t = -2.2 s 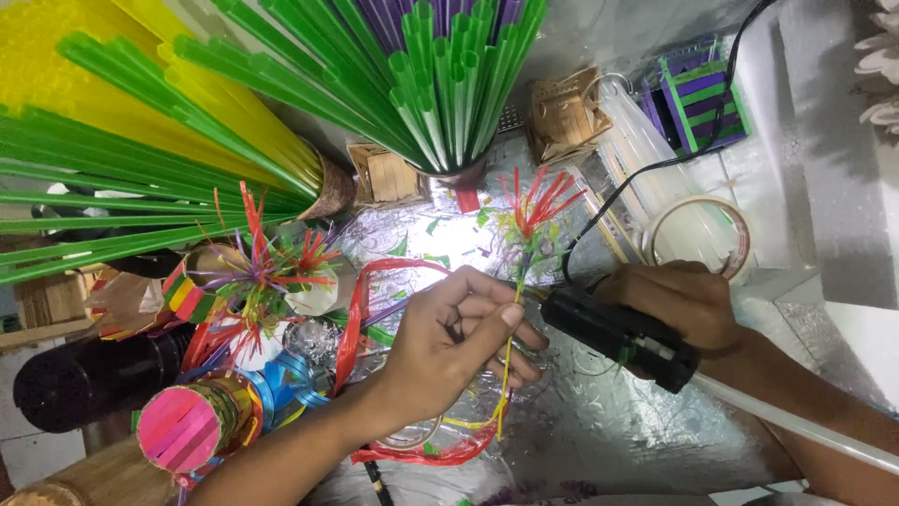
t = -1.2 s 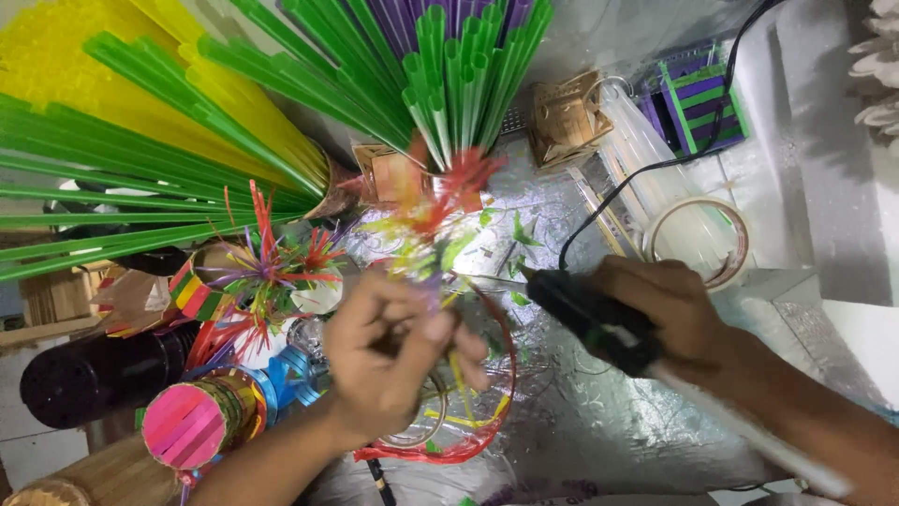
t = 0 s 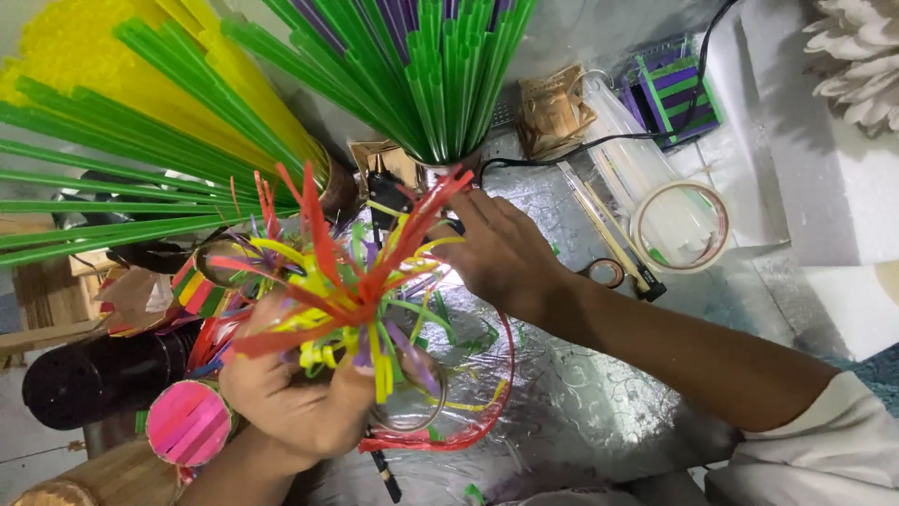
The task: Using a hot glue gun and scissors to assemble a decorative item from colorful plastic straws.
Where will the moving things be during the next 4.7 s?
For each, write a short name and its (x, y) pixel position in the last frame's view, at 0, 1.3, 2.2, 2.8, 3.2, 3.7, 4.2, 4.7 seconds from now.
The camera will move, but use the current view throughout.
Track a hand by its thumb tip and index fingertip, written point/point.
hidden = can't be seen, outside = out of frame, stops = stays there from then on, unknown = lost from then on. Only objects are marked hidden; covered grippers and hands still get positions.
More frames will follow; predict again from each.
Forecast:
black hot glue gun: (398, 211) (405, 229) stops
multicolored straw flower with yellow stem: (357, 309) (517, 251) (506, 222) (526, 239) (535, 248) stops
small green straw leaf: hidden hidden (557, 262) (558, 281) (543, 274) (534, 275) stops
left hand: (365, 340)/(367, 334) (510, 309)/(501, 304) (510, 289)/(507, 276) (522, 302)/(517, 291) (533, 310)/(527, 299) stops
right hand: (433, 252)/(422, 230) (546, 295)/(562, 301) (562, 263)/(557, 256) (557, 278)/(557, 268) (551, 281)/(551, 273) (548, 276)/(551, 271) (545, 284)/(554, 283) (545, 280)/(552, 275)

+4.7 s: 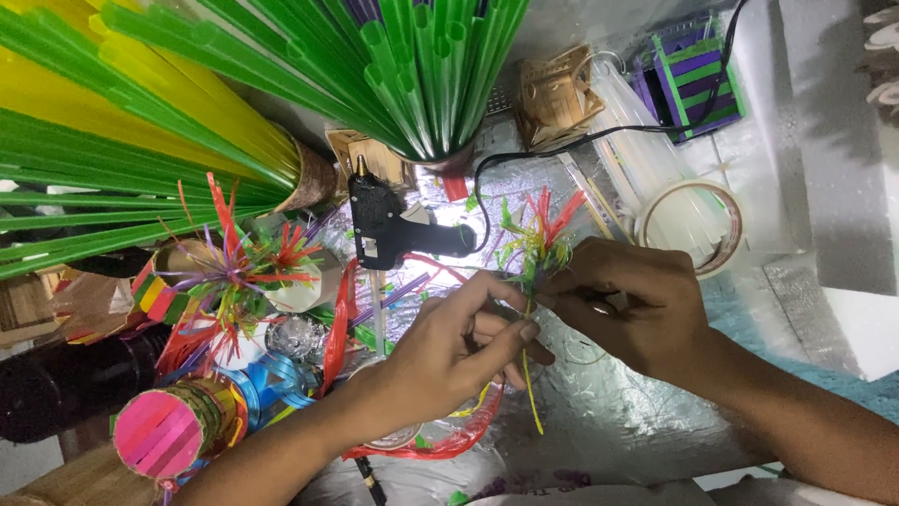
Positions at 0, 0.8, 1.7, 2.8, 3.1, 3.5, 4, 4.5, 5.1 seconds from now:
multicolored straw flower with yellow stem: (538, 260) (538, 255) (535, 239) (565, 258) stops
left hand: (530, 331)/(522, 323) (523, 325)/(519, 318) (499, 303)/(514, 295) (508, 318)/(518, 288) (511, 322)/(521, 289) (513, 321)/(527, 299) (512, 320)/(525, 308) (512, 321)/(525, 307) (513, 322)/(524, 293)
right hand: (542, 295)/(550, 292) (547, 301)/(588, 285) (535, 304)/(550, 298) (538, 302)/(542, 307) (539, 300)/(544, 309) (535, 296)/(544, 309) (538, 298)/(558, 316) (538, 302)/(553, 315) (542, 303)/(565, 320)

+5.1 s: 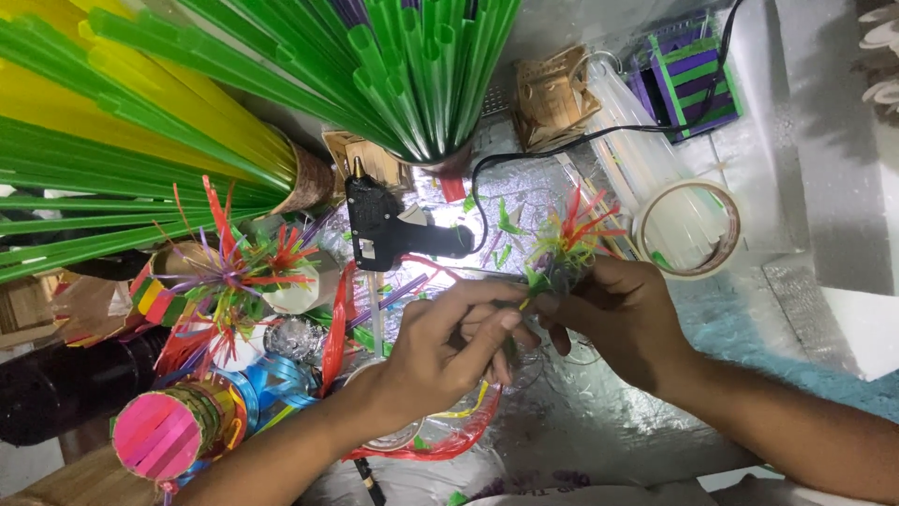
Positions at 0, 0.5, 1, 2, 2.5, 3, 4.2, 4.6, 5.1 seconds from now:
multicolored straw flower with yellow stem: (562, 259) (556, 257) (553, 261) (552, 262) (551, 263) (542, 269) (519, 286) (526, 283) (530, 276)
left hand: (509, 323)/(520, 293) (507, 323)/(520, 307) (505, 327)/(519, 303) (515, 327)/(507, 284) (518, 330)/(512, 275) (518, 333)/(516, 284) (506, 325)/(511, 309) stops
right hand: (539, 303)/(561, 320) (532, 300)/(546, 308) (533, 300)/(562, 327) (529, 304)/(540, 313) (529, 304)/(549, 315) (527, 314)/(538, 312) (507, 344)/(524, 329) (518, 336)/(530, 328) (526, 327)/(536, 319)

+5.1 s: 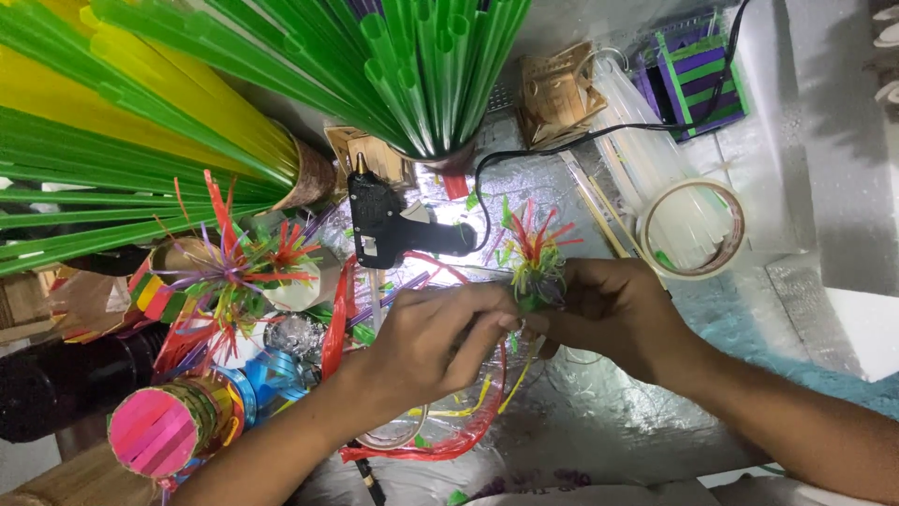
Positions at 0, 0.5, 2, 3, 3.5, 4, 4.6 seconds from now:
multicolored straw flower with yellow stem: (534, 274) (535, 274) (531, 262) (500, 254) (493, 257) (475, 246) (455, 233)
left hand: (505, 310)/(517, 308) (508, 309)/(524, 310) (510, 302)/(503, 290) (503, 298)/(503, 297) (500, 303)/(499, 304) (487, 283)/(498, 293) (470, 278)/(501, 274)
right hand: (528, 326)/(539, 318) (531, 326)/(541, 320) (534, 316)/(542, 308) (528, 321)/(527, 299) (512, 325)/(511, 306) (509, 337)/(506, 322) (521, 299)/(508, 273)

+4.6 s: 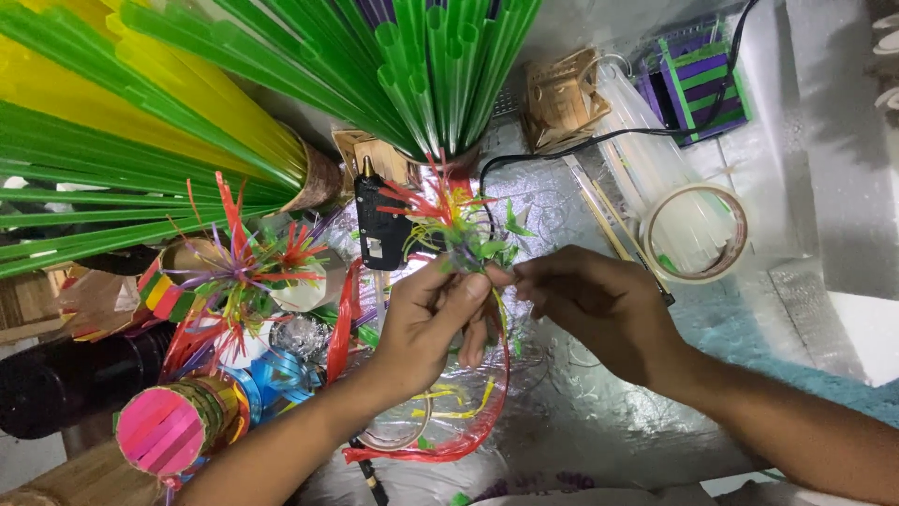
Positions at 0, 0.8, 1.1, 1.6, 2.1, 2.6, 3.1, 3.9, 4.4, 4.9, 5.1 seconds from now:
multicolored straw flower with yellow stem: (461, 236) (434, 250) (419, 255) (422, 232) (476, 245) (468, 182) (371, 235) (364, 210) (444, 222) (420, 295) (396, 291)
left hand: (475, 280)/(506, 277) (454, 284)/(496, 295) (448, 288)/(477, 302) (441, 276)/(476, 277) (468, 285)/(480, 313) (462, 238)/(461, 225) (408, 205)/(417, 173) (406, 184)/(392, 155) (414, 179)/(392, 157) (473, 219)/(458, 221) (419, 197)/(392, 175)
right hand: (525, 301)/(513, 276) (527, 299)/(521, 289) (544, 298)/(525, 288) (554, 309)/(528, 309) (561, 310)/(545, 311) (524, 339)/(531, 333) (519, 339)/(528, 337) (516, 334)/(522, 333) stops

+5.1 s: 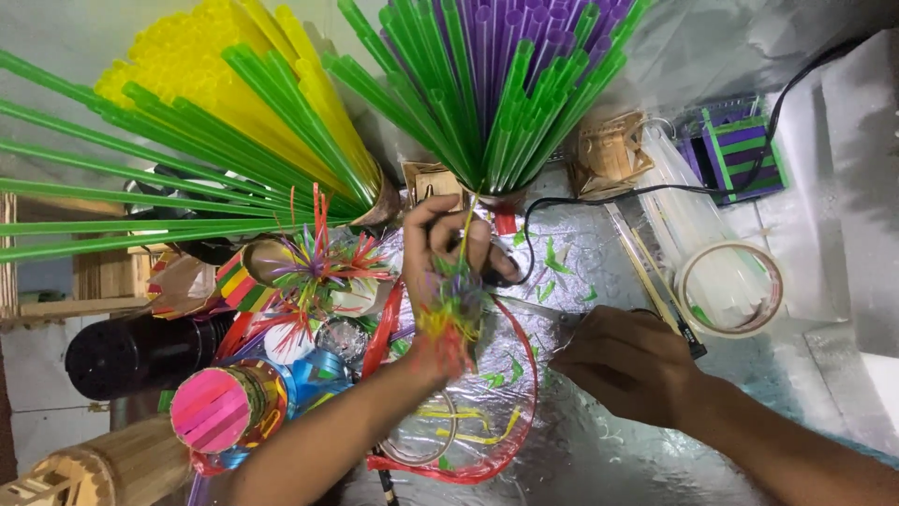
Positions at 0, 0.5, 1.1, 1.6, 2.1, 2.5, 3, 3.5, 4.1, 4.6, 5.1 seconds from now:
multicolored straw flower with yellow stem: (452, 302) (376, 164) (411, 153) (425, 171) (413, 213) stops
short green straw strip: (469, 344) (469, 344) (469, 344) (469, 344) (490, 337) (507, 331) (528, 324) hidden hidden hidden hidden
left hand: (480, 223)/(456, 202) (463, 187)/(476, 159) (477, 189)/(477, 170) (482, 209)/(468, 204) (543, 378)/(523, 368) (573, 436)/(542, 417) (572, 424)/(549, 415) (572, 366)/(597, 373) outside (553, 390)/(518, 358) outside
right hand: (549, 364)/(561, 358) (549, 363)/(559, 359) (551, 363)/(559, 357) (550, 360)/(562, 352) (529, 372)/(533, 373) (502, 366)/(510, 378) (547, 334)/(553, 324) (590, 364)/(596, 366) (540, 389)/(531, 355) (538, 392)/(514, 361) (624, 366)/(598, 322)

